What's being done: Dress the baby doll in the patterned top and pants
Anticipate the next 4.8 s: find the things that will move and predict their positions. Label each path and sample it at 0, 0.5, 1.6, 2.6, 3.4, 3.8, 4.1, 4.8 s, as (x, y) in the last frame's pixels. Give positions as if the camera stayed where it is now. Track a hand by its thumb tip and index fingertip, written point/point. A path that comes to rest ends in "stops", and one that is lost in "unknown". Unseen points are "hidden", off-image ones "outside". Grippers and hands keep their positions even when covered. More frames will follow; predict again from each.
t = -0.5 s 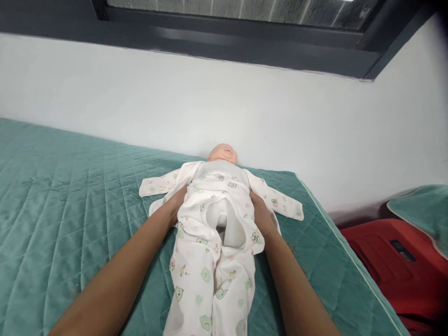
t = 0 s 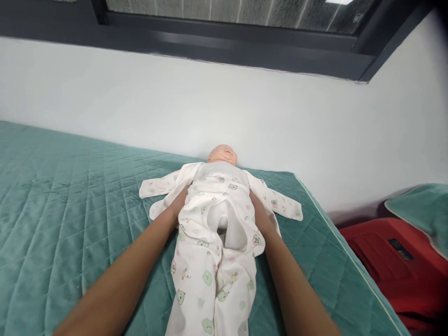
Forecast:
white patterned baby pants: (218, 252) (217, 251) (216, 241) (213, 246) (210, 250) (209, 269) (209, 263) (209, 268)
left hand: (201, 189)/(207, 194) (200, 189)/(203, 189) (213, 182)/(204, 182) (194, 189)/(201, 177) outside/(184, 318) outside outside (155, 326)/outside
right hand: (238, 198)/(235, 187) (249, 192)/(246, 186) (231, 184)/(236, 189) (248, 211)/(242, 193) outside outside outside outside

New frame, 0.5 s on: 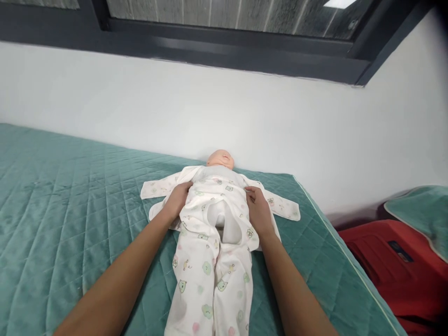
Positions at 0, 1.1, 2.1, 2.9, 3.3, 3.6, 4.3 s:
white patterned baby pants: (216, 252) (215, 243) (212, 247) (208, 252) (207, 270) (207, 264) (208, 269)
left hand: (199, 191)/(202, 190) (211, 183)/(203, 184) (194, 190)/(200, 179) outside/(182, 319) outside outside (153, 327)/outside
right hand: (247, 193)/(245, 187) (230, 186)/(234, 191) (246, 212)/(241, 194) outside outside outside outside

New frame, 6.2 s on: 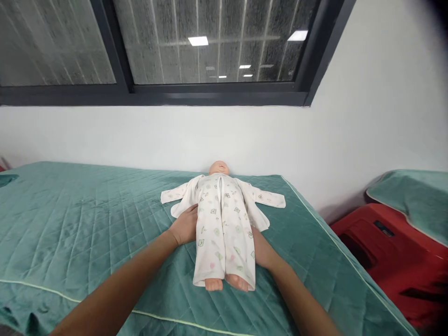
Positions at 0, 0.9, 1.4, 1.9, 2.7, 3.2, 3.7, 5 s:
white patterned baby top: (221, 191) (219, 194) (218, 194) (218, 196) (211, 195) (215, 197) (216, 197) (215, 190)
left hand: (205, 225)/(206, 222) (179, 216)/(186, 214) (175, 205)/(172, 207) (161, 202)/(161, 204) (166, 203)/(164, 199) (167, 202)/(165, 199) (168, 202)/(166, 199) (220, 205)/(220, 213)
right hand: (233, 230)/(227, 218) (258, 214)/(257, 228) (253, 214)/(258, 214) (270, 211)/(271, 208) (233, 214)/(229, 210) (236, 227)/(234, 226) (249, 226)/(247, 231) (228, 175)/(229, 179)

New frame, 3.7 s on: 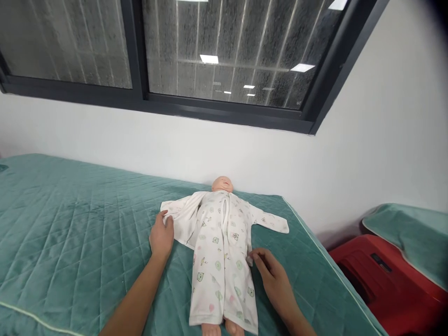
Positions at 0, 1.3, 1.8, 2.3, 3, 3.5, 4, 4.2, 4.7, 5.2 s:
left hand: (169, 215)/(167, 211) (228, 228)/(227, 237) (222, 189)/(230, 188) (220, 192)/(223, 196) (223, 188)/(225, 192) (223, 190)/(224, 190) (221, 194)/(224, 190) (223, 193)/(226, 193) (221, 192)/(227, 193) (223, 193)/(224, 196)
right hand: (255, 253)/(252, 257) (234, 194)/(234, 198) (227, 195)/(232, 199) (232, 194)/(230, 197) (229, 191)/(225, 188) (227, 198)/(225, 193) (226, 197)/(227, 195) (229, 192)/(225, 194) (230, 190)/(225, 193) (227, 194)/(221, 193)

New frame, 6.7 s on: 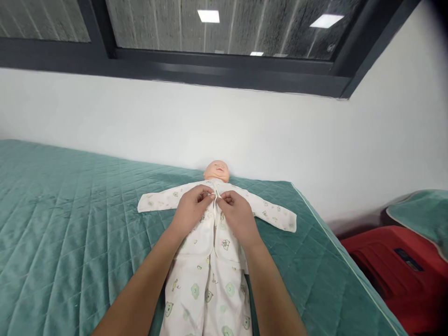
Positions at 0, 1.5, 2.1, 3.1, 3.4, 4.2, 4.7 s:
left hand: (213, 196)/(215, 195) (214, 195)/(213, 194) (209, 193)/(218, 192) (217, 216)/(212, 219) (216, 216)/(216, 218) (215, 219)/(214, 223) (210, 218)/(215, 216)
right hand: (219, 197)/(220, 201) (208, 202)/(214, 190) (216, 212)/(221, 215) (218, 206)/(225, 222) (215, 208)/(221, 223) (217, 207)/(219, 217) (216, 207)/(218, 215)

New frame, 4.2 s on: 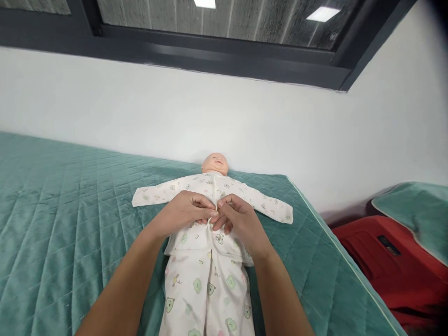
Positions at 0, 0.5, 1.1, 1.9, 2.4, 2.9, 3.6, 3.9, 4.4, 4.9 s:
left hand: (217, 212)/(215, 216) (211, 211)/(216, 208) (209, 212)/(211, 202) (175, 188)/(172, 176) (149, 204)/(143, 188) (138, 200)/(144, 189) (128, 199)/(135, 185) (130, 201)/(136, 187) (127, 207)/(127, 197) (119, 222)/(120, 208)
right hand: (218, 200)/(220, 210) (218, 199)/(218, 208) (228, 195)/(227, 201) (247, 197)/(253, 186) (272, 211)/(280, 203) (275, 214)/(281, 207) (281, 215)/(288, 205) (281, 216)/(285, 208) (280, 219)/(287, 209) (280, 330)/(283, 285)

